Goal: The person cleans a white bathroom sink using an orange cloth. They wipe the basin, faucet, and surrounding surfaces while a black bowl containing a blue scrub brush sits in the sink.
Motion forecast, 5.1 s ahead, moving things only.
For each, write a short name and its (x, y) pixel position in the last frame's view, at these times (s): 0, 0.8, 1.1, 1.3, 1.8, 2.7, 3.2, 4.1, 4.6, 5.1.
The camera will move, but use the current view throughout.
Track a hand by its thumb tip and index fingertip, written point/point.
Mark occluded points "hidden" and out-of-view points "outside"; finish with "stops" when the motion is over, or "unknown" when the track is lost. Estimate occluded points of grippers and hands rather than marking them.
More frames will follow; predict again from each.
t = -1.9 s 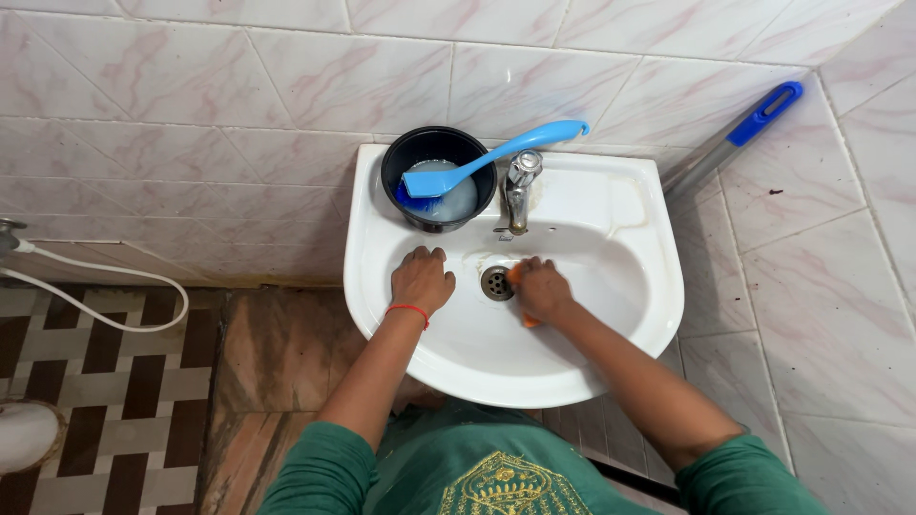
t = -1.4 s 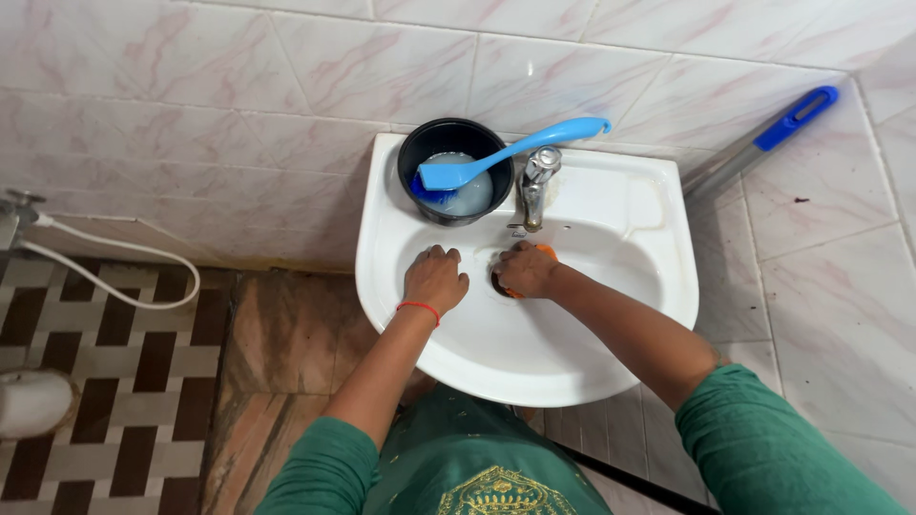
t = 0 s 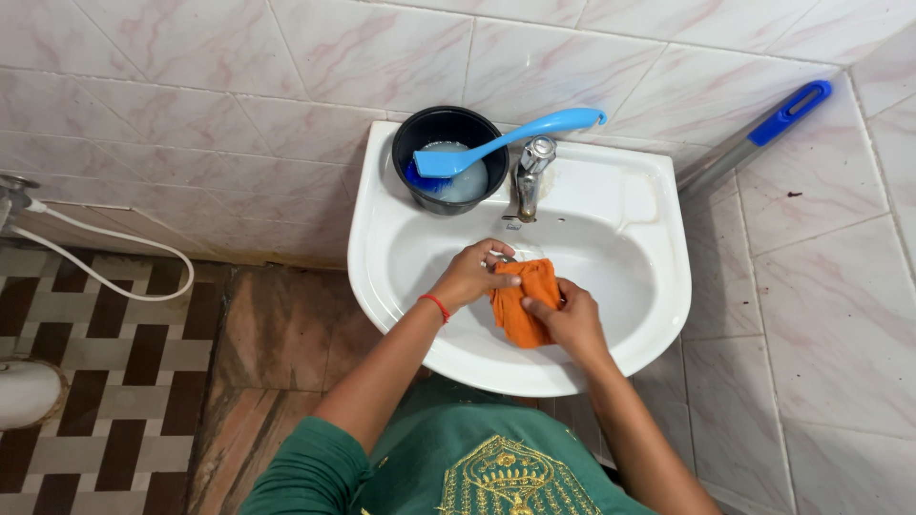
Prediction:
orange cloth: (524, 302) (524, 279) (471, 269) (469, 279) (453, 294) (504, 245) (503, 237) (585, 240) (557, 263) (567, 205)
left hand: (517, 282)/(510, 260) (452, 270)/(450, 256) (451, 268)/(450, 261) (450, 264)/(451, 255) (449, 265)/(451, 258) (443, 261)/(446, 255) stops
right hand: (527, 300)/(545, 279) (538, 280)/(540, 263) (429, 297)/(455, 255) (466, 307)/(453, 275) (464, 308)/(459, 291) (512, 260)/(499, 242) (512, 253)/(499, 240) (603, 256)/(591, 220) (573, 268)/(557, 244) (560, 237)/(558, 191)

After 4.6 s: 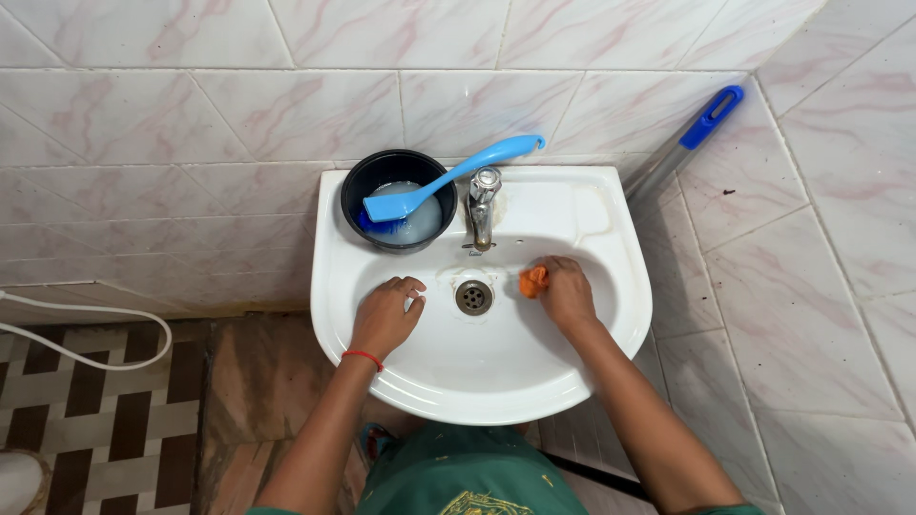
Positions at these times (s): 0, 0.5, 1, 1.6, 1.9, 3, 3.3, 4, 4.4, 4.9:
orange cloth: (534, 282) (536, 225) (600, 295) (465, 368) (549, 323) (361, 303) (427, 373) (403, 370) (397, 363) (374, 334)
left hand: (418, 300)/(419, 293) (418, 300)/(421, 293) (420, 298)/(422, 291) (418, 299)/(420, 293) (416, 307)/(414, 291) (314, 265)/(346, 251) (330, 259)/(354, 251) stops
right hand: (550, 285)/(531, 264) (534, 257)/(525, 213) (575, 337)/(578, 298) (468, 353)/(452, 359) (532, 352)/(527, 337) (360, 315)/(358, 296) (433, 389)/(424, 374) (409, 377)/(395, 359) (400, 372)/(388, 355) (375, 343)/(369, 328)

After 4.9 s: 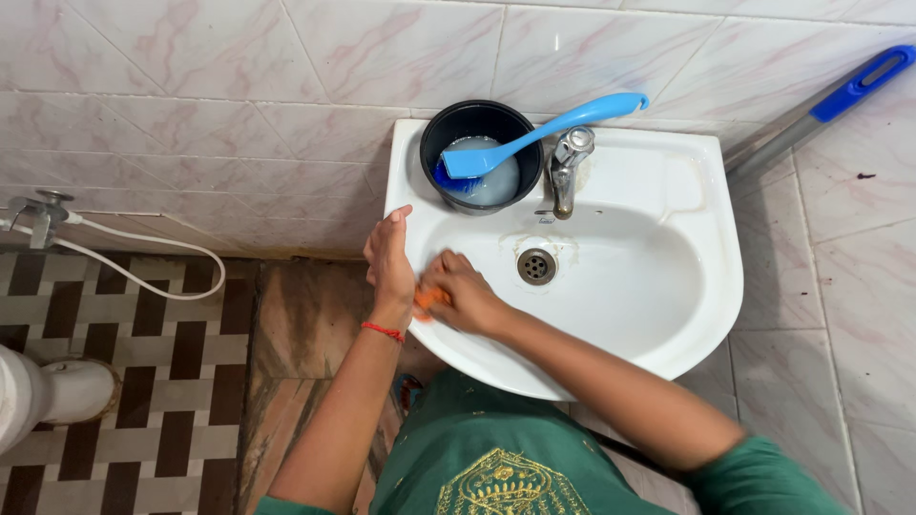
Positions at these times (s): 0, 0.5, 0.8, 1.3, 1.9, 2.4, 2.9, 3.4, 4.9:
orange cloth: (431, 299) (423, 272) (449, 341) (461, 343) (423, 309) (411, 231) (415, 229) (551, 363) (524, 357)
left hand: (393, 218)/(411, 210) (393, 217)/(411, 210) (396, 218)/(415, 212) (362, 213)/(407, 207) (352, 224)/(397, 211) (357, 226)/(395, 212) (376, 225)/(392, 203) (450, 255)/(426, 223) (454, 245)/(432, 231)
right hand: (431, 307)/(426, 292) (414, 290)/(410, 270) (456, 348)/(445, 333) (463, 351)/(450, 331) (431, 321)/(414, 298) (407, 258)/(405, 233) (409, 260)/(406, 228) (555, 387)/(534, 374) (518, 370)/(509, 344)

